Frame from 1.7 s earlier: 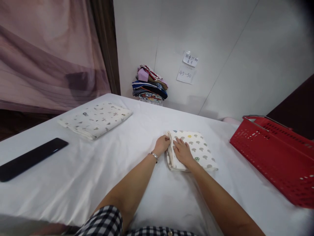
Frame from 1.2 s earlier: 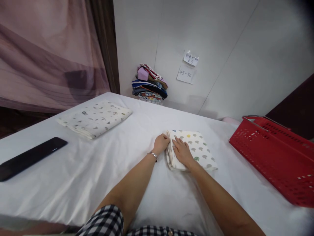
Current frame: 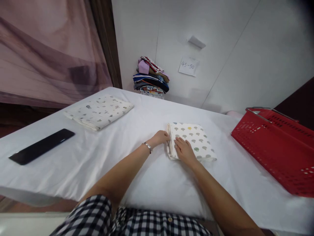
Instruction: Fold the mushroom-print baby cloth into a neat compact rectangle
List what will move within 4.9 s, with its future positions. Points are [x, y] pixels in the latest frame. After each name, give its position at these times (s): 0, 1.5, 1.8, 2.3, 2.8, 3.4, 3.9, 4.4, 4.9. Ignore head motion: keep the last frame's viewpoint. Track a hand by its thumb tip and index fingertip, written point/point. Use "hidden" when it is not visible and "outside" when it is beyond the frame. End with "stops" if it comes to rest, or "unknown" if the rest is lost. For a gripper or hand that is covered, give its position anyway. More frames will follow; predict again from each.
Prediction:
left hand: [169, 140]/[167, 141] [172, 146]/[167, 149] [172, 147]/[166, 149] [169, 147]/[168, 150] [168, 147]/[168, 150] [169, 146]/[169, 144] [169, 146]/[171, 146] [169, 145]/[171, 146] [169, 143]/[170, 144]
right hand: [176, 146]/[173, 141] [175, 147]/[172, 142] [176, 144]/[171, 140] [172, 137]/[168, 135] [170, 127]/[168, 124] [170, 125]/[169, 121] [167, 131]/[166, 127] [174, 140]/[170, 136] [180, 152]/[175, 147]

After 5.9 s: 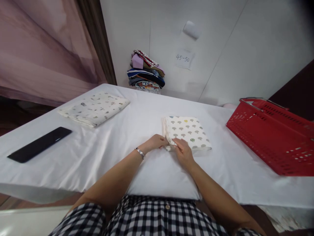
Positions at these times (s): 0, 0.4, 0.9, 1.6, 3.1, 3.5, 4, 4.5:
left hand: [168, 143]/[164, 147] [169, 139]/[164, 142] [169, 138]/[164, 142] [168, 132]/[165, 135] [166, 121]/[165, 124] [166, 118]/[164, 122] [167, 122]/[162, 121] [171, 130]/[164, 122]
right hand: [175, 146]/[171, 141] [174, 149]/[169, 143] [175, 150]/[169, 144] [175, 151]/[168, 144] [192, 133]/[191, 129] [188, 124]/[189, 119] [198, 128]/[199, 124] [202, 134]/[206, 129]

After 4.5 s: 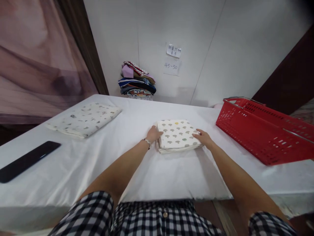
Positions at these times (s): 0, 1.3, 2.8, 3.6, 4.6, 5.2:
left hand: [163, 133]/[156, 127] [165, 149]/[169, 148] [162, 133]/[160, 131] [158, 129]/[159, 130] [157, 124]/[158, 126] [156, 123]/[156, 125]
right hand: [193, 134]/[196, 130] [173, 143]/[170, 140] [169, 151]/[165, 146] [169, 152]/[164, 146] [168, 151]/[165, 145] [178, 127]/[179, 123]

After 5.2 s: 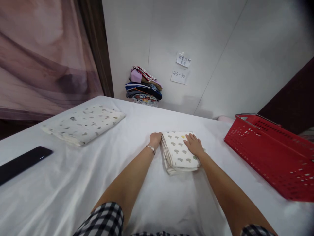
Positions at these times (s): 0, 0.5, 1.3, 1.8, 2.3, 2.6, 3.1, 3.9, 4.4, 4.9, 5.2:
white mushroom-print baby cloth: [183, 151] [183, 150] [186, 152] [186, 151] [187, 151] [186, 151] [186, 151] [186, 151] [185, 151] [185, 151] [189, 150]
left hand: [161, 134]/[162, 137] [161, 137]/[161, 137] [166, 150]/[167, 150] [166, 149]/[166, 148] [167, 149]/[166, 151] [164, 150]/[164, 152] [166, 147]/[165, 147] [168, 144]/[160, 139] [168, 141]/[161, 136] [167, 141]/[161, 137] [168, 142]/[168, 138]
right hand: [186, 141]/[186, 136] [186, 141]/[186, 136] [172, 163]/[170, 154] [171, 167]/[169, 156] [170, 168]/[168, 158] [170, 170]/[168, 159] [170, 169]/[168, 160] [187, 158]/[185, 149] [195, 140]/[197, 137] [192, 130]/[191, 131] [201, 132]/[197, 126]

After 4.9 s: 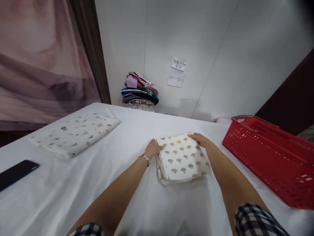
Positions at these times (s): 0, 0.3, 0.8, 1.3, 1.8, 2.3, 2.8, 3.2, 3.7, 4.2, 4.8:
white mushroom-print baby cloth: [181, 158] [184, 157] [180, 136] [162, 152] stops
left hand: [163, 148]/[157, 143] [163, 149]/[163, 145] [162, 126]/[159, 114] [144, 165]/[149, 165] [139, 162]/[144, 160] [145, 145]/[142, 148] [146, 138]/[143, 144] [145, 138]/[141, 145] [143, 153]/[140, 157] [157, 153]/[153, 143] [155, 155]/[150, 145]
right hand: [188, 135]/[187, 136] [196, 138]/[192, 132] [204, 124]/[203, 117] unknown

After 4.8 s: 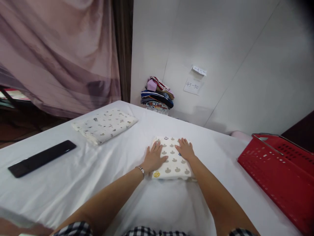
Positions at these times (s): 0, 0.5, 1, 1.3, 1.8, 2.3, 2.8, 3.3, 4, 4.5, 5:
white mushroom-print baby cloth: [172, 157] [171, 156] [176, 157] [175, 157] [174, 153] [174, 149] stops
left hand: [167, 156]/[163, 146] [170, 145]/[164, 137] [167, 145]/[163, 137] [161, 144]/[156, 138] [161, 141]/[156, 131] [162, 143]/[158, 134] [161, 151]/[160, 143] [160, 163]/[163, 154] [160, 164]/[162, 156] [156, 150]/[156, 153] [157, 141]/[156, 143]
right hand: [176, 145]/[179, 139] [176, 146]/[179, 140] [189, 144]/[192, 141] [191, 149]/[195, 147] [189, 146]/[193, 142] [188, 148]/[192, 142] [184, 159]/[184, 152] [192, 170]/[191, 157] [190, 165]/[187, 152] [170, 153]/[172, 146] [171, 152]/[172, 146]

